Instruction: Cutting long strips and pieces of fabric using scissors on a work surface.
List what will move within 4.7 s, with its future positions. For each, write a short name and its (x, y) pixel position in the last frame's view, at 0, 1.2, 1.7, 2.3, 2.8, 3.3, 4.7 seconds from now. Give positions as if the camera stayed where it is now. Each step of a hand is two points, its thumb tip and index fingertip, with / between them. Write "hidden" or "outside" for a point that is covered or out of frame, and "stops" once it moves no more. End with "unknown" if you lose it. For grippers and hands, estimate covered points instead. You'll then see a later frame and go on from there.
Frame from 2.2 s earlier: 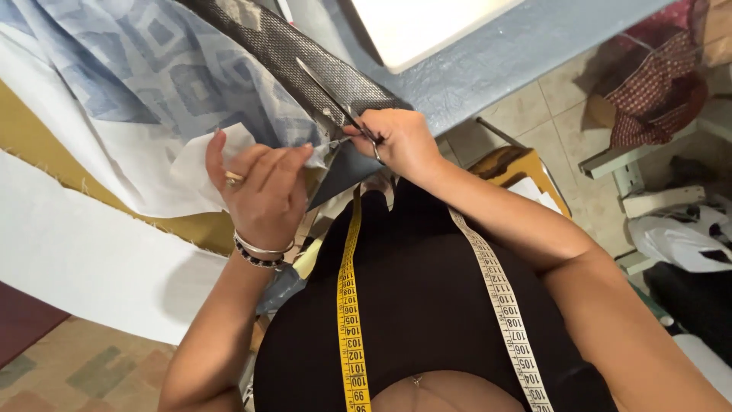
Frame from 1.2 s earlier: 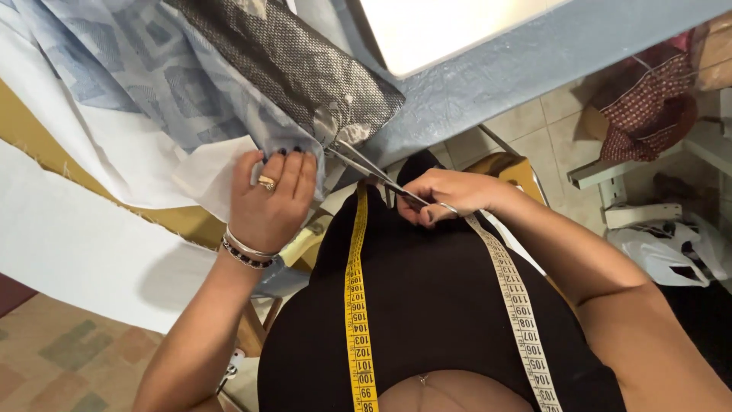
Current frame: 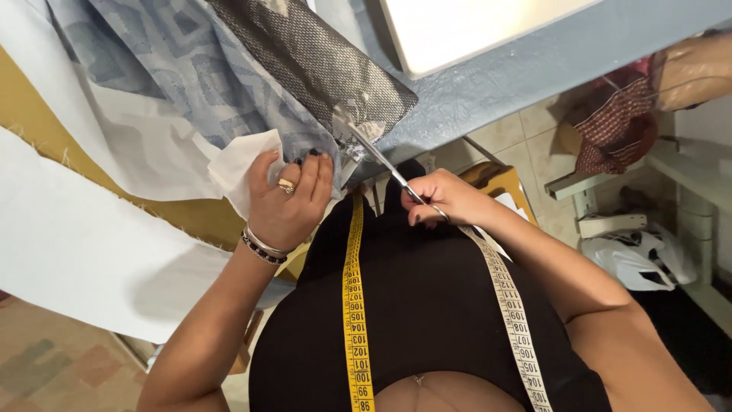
metal scissors: (391, 171) (376, 173) (378, 175) (378, 179) (376, 179) (384, 159) (372, 173)
blue patterned fabric with white lining: (212, 86) (221, 97) (220, 96) (223, 96) (222, 95) (211, 88) (181, 58)
left hand: (316, 165)/(325, 157) (305, 167)/(314, 161) (305, 166)/(313, 161) (307, 165)/(312, 162) (306, 166)/(312, 163) (308, 159)/(313, 156) (296, 141)/(301, 136)
right hand: (401, 225)/(418, 218) (384, 225)/(404, 220) (386, 228)/(403, 224) (386, 230)/(405, 226) (382, 229)/(406, 223) (369, 200)/(372, 179) (385, 222)/(393, 214)

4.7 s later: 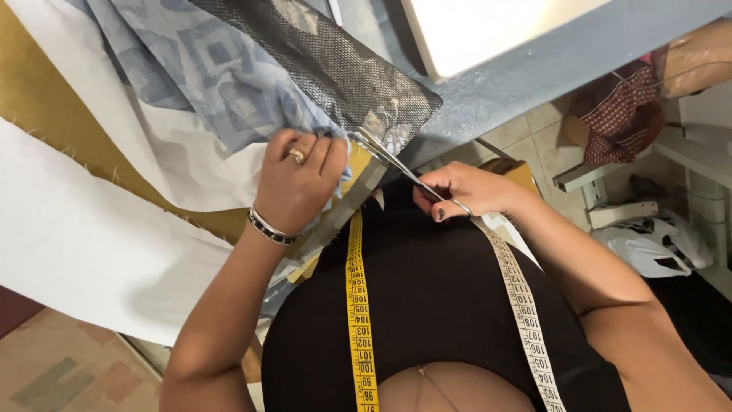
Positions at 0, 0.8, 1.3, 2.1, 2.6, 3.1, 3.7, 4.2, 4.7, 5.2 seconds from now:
metal scissors: (406, 173) (400, 176) (405, 171) (354, 105) (387, 165) (378, 163) (382, 164) (378, 164) (383, 165) (321, 86)
blue patterned fabric with white lining: (229, 74) (232, 93) (227, 95) (211, 74) (211, 83) (208, 91) (207, 93) (209, 93) (209, 89) (207, 83)
black and silver mesh fabric strip: (334, 66) (334, 66) (334, 66) (302, 50) (308, 64) (308, 64) (308, 64) (308, 64) (308, 64) (293, 50)
left hand: (334, 146)/(338, 141) (332, 158)/(342, 152) (329, 158)/(340, 153) (327, 166)/(311, 119) (305, 150)/(311, 142) (297, 149)/(305, 150) (297, 151)/(305, 149) (296, 151)/(303, 149) (292, 150)/(301, 147) (286, 128)/(285, 143)
right hand: (424, 219)/(427, 212) (412, 217)/(423, 212) (409, 219)/(427, 206) (359, 138)/(370, 123) (402, 212)/(410, 199) (397, 205)/(406, 200) (387, 209)/(409, 199) (381, 210)/(405, 199) (397, 214)/(411, 202) (329, 131)/(346, 109)

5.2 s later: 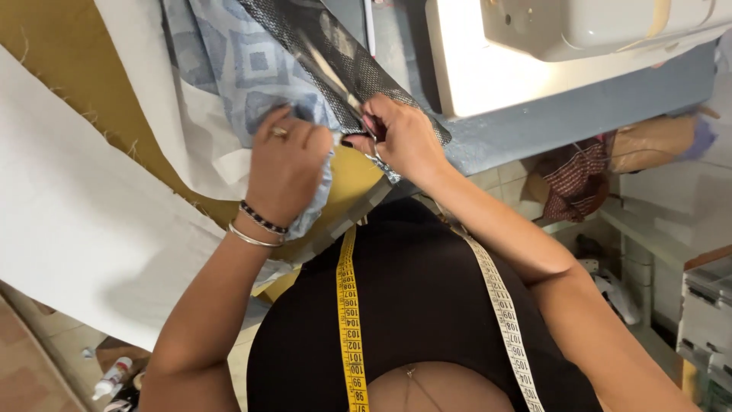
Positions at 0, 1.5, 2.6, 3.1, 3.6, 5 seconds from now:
metal scissors: (353, 103) (386, 143) (387, 176) (391, 171) (357, 105) (363, 167)
blue patterned fabric with white lining: (261, 78) (251, 86) (246, 95) (247, 95) (243, 90) (236, 91)
black and silver mesh fabric strip: (343, 66) (315, 80) (315, 80) (315, 80) (311, 66) (315, 74)
left hand: (322, 133)/(317, 146) (316, 137)/(326, 141) (317, 140)/(321, 142) (317, 140)/(320, 143) (284, 138)/(293, 126) (296, 162)/(293, 158)
right hand: (352, 145)/(371, 127) (381, 179)/(395, 165) (401, 216)/(405, 213) (391, 216)/(409, 213) (354, 142)/(370, 135) (372, 203)/(383, 206)

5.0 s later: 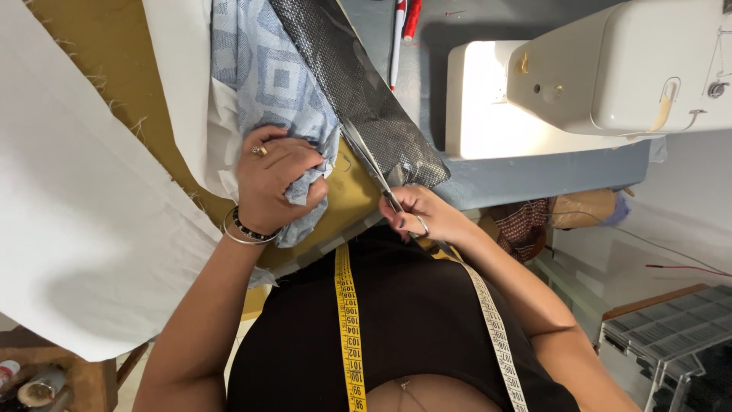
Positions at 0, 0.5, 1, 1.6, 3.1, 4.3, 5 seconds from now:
metal scissors: (383, 187) (389, 189) (384, 186) (381, 183) (354, 83) (372, 158) (373, 161)
blue patterned fabric with white lining: (278, 89) (279, 88) (277, 87) (278, 86) (253, 58) (255, 67) (255, 67)
black and silver mesh fabric strip: (358, 92) (358, 92) (358, 92) (358, 92) (343, 28) (338, 60) (338, 60)
left hand: (320, 170)/(320, 166) (320, 171)/(320, 168) (319, 172)/(319, 169) (318, 171)/(318, 168) (293, 115)/(297, 105) (304, 102)/(311, 105) (301, 101)/(309, 107)
right hand: (390, 223)/(392, 226) (404, 228)/(396, 229) (391, 225)/(392, 225) (381, 221)/(393, 228) (350, 129)/(364, 110) (389, 198)/(387, 201) (391, 195)/(389, 201)

